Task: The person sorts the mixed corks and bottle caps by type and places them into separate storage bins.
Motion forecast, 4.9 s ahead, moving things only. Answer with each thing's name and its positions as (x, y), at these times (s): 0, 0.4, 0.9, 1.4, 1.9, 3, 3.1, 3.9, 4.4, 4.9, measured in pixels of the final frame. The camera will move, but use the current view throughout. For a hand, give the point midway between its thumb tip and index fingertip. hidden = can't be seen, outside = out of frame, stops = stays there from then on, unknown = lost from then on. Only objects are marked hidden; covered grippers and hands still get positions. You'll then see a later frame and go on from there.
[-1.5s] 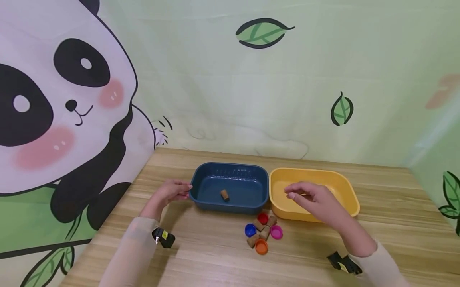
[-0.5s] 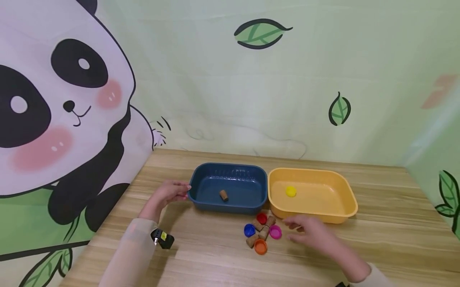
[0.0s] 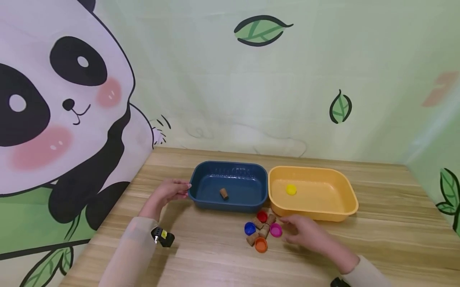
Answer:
pink bottle cap: (276, 230) (276, 230) (276, 230) (276, 230) (276, 229) (285, 222) (287, 217) (305, 193) (313, 178) (314, 164)
right hand: (273, 224) (272, 222) (270, 224) (269, 227) (269, 225) (277, 217) (280, 215) (297, 192) (305, 178) (306, 164)

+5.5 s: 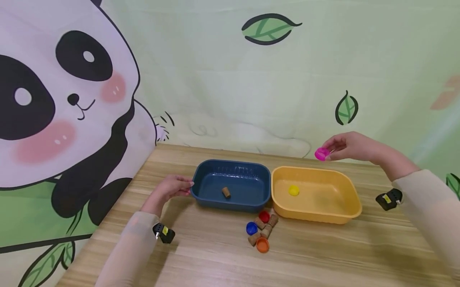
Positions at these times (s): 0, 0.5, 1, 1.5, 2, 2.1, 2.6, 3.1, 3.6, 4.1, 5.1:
pink bottle cap: (322, 154) (323, 155) (320, 162) (317, 172) (313, 184) (313, 187) (311, 190) stops
right hand: (313, 154) (315, 154) (310, 162) (308, 171) (304, 182) (304, 184) (303, 187) (302, 189) (301, 189) (301, 189) (314, 172)

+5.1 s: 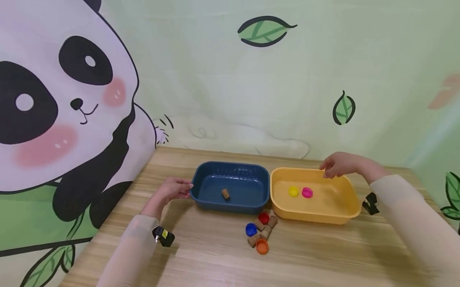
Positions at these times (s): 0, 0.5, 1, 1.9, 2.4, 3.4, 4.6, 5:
right hand: (312, 172) (315, 167) (312, 165) (292, 187) (279, 205) (268, 231) (257, 238) (257, 238)

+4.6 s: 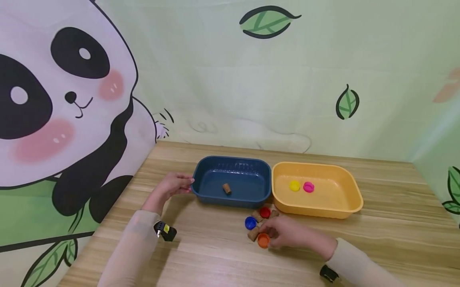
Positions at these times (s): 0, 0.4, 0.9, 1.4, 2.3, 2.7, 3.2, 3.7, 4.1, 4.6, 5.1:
orange bottle cap: (264, 241) (264, 241) (259, 239) (261, 239) (271, 229) (276, 225) (282, 219) (289, 210) (296, 198) (302, 186) (307, 177)
right hand: (259, 233) (258, 233) (253, 232) (255, 231) (265, 224) (269, 219) (275, 214) (283, 206) (289, 196) (296, 185) (300, 176)

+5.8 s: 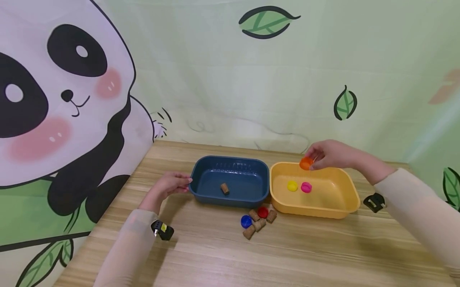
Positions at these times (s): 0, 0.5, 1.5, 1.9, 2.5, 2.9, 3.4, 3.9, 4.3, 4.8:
orange bottle cap: (307, 163) (311, 160) (321, 165) (322, 171) (321, 175) (320, 181) (321, 184) (320, 187) stops
right hand: (299, 164) (304, 160) (314, 164) (315, 169) (313, 174) (312, 179) (313, 182) (313, 183) stops

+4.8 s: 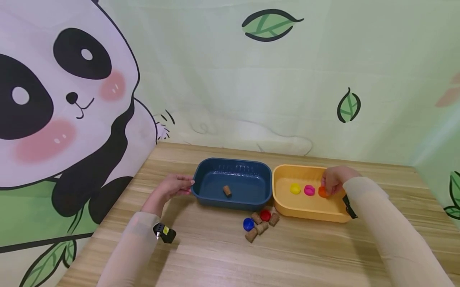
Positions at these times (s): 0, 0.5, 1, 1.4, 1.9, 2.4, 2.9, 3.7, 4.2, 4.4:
right hand: (316, 189) (317, 189) (320, 184) (319, 175) (315, 172) (311, 173) (303, 181) (290, 207) (279, 218) (276, 219)

